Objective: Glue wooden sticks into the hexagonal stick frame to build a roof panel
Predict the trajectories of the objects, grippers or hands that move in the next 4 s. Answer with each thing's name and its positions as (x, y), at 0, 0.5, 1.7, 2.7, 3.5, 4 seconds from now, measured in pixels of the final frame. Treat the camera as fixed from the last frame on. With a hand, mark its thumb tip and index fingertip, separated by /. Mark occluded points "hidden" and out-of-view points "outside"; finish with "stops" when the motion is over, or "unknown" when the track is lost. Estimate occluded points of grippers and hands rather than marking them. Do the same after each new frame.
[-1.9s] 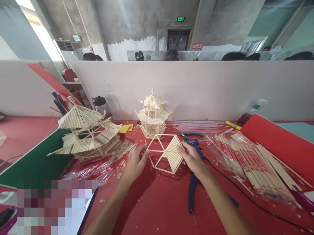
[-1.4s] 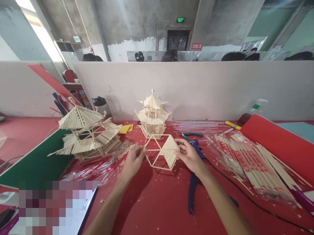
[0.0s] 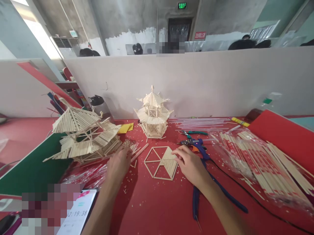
left hand: (129, 153)/(131, 153) (132, 152)/(132, 155) (154, 160)/(157, 161) (155, 167)/(159, 159) (157, 165)/(160, 163) (157, 165)/(159, 164)
right hand: (177, 157)/(171, 156) (181, 157)/(176, 156) (169, 161)/(166, 161) (170, 164)/(166, 166) (172, 164)/(167, 167) (173, 165)/(166, 167)

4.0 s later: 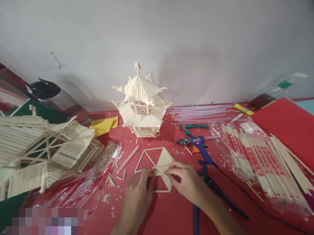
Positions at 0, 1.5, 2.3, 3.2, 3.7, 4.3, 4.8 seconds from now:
left hand: (152, 176)/(154, 174) (151, 175)/(154, 173) (152, 174)/(153, 172) (151, 174)/(153, 172) (150, 174)/(153, 169) (148, 173)/(150, 170) (123, 162)/(125, 158)
right hand: (171, 174)/(163, 177) (168, 174)/(162, 177) (205, 151)/(201, 150) (159, 161)/(156, 164) (147, 162)/(148, 166) (168, 174)/(164, 180) (167, 174)/(166, 182)

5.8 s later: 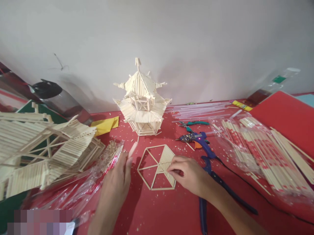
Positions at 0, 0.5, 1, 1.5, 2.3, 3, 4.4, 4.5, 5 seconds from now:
pink pen: (130, 154) (129, 151) (134, 152) (137, 171) (153, 184) (152, 184) (125, 153) stops
left hand: (129, 159)/(130, 162) (130, 155)/(129, 160) (134, 156)/(134, 151) (146, 168)/(148, 163) (159, 178)/(164, 176) (158, 177)/(164, 176) (128, 155)/(126, 158) (129, 156)/(128, 158) (129, 153)/(126, 154)

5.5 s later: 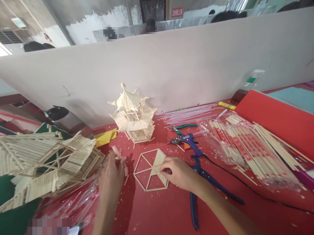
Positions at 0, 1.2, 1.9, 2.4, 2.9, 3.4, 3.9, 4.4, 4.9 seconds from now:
pink pen: (120, 157) (125, 169) (126, 162) (126, 162) (127, 161) (127, 161) (130, 158) (128, 159) (128, 159)
left hand: (123, 158)/(120, 157) (122, 155)/(122, 153) (124, 158)/(124, 156) (125, 175)/(128, 162) (125, 173)/(129, 164) (125, 174)/(129, 163) (112, 184)/(128, 165) (125, 167)/(128, 167) (121, 167)/(126, 163)

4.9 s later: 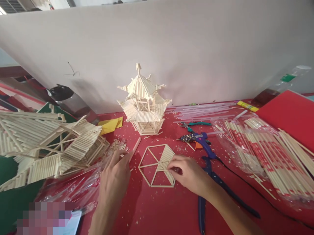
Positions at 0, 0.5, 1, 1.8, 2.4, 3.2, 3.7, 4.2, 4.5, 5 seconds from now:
large blue-handled cutters: (212, 180) (212, 180) (212, 180) (209, 189) (190, 172) (156, 170) (156, 166) stops
thin wooden stick: (164, 170) (164, 169) (163, 170) (164, 169) (155, 163) (142, 153) (144, 152) stops
left hand: (126, 159)/(132, 155) (153, 171)/(157, 173) (153, 171)/(157, 175) (154, 171)/(157, 175) (142, 162)/(145, 162) (133, 161)/(136, 162) (134, 160)/(137, 162) stops
right hand: (170, 169)/(167, 175) (169, 168)/(167, 174) (169, 168)/(166, 173) (205, 187)/(206, 165) (188, 172)/(181, 157) (155, 172)/(151, 157) (155, 166)/(148, 154) stops

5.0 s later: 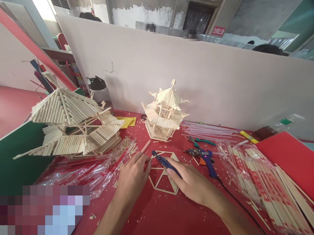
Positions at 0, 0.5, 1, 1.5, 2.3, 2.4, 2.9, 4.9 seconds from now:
large blue-handled cutters: (171, 168) (171, 168) (172, 169) (173, 169) (177, 166) (177, 165) (178, 166) (187, 180)
thin wooden stick: (157, 154) (157, 155) (158, 155) (159, 155) (160, 152) (160, 152) (161, 152) (163, 174)
left hand: (148, 160)/(150, 162) (148, 160)/(149, 162) (149, 161)/(150, 163) (150, 161)/(153, 160) (152, 159)/(155, 160) (153, 159)/(156, 159) (153, 158)/(157, 158) (160, 180)/(174, 172)
right hand: (169, 168)/(161, 157) (168, 168)/(160, 158) (169, 169)/(162, 159) (170, 170)/(161, 160) (173, 166)/(162, 155) (173, 165)/(163, 155) (174, 165)/(163, 155) (185, 183)/(172, 178)

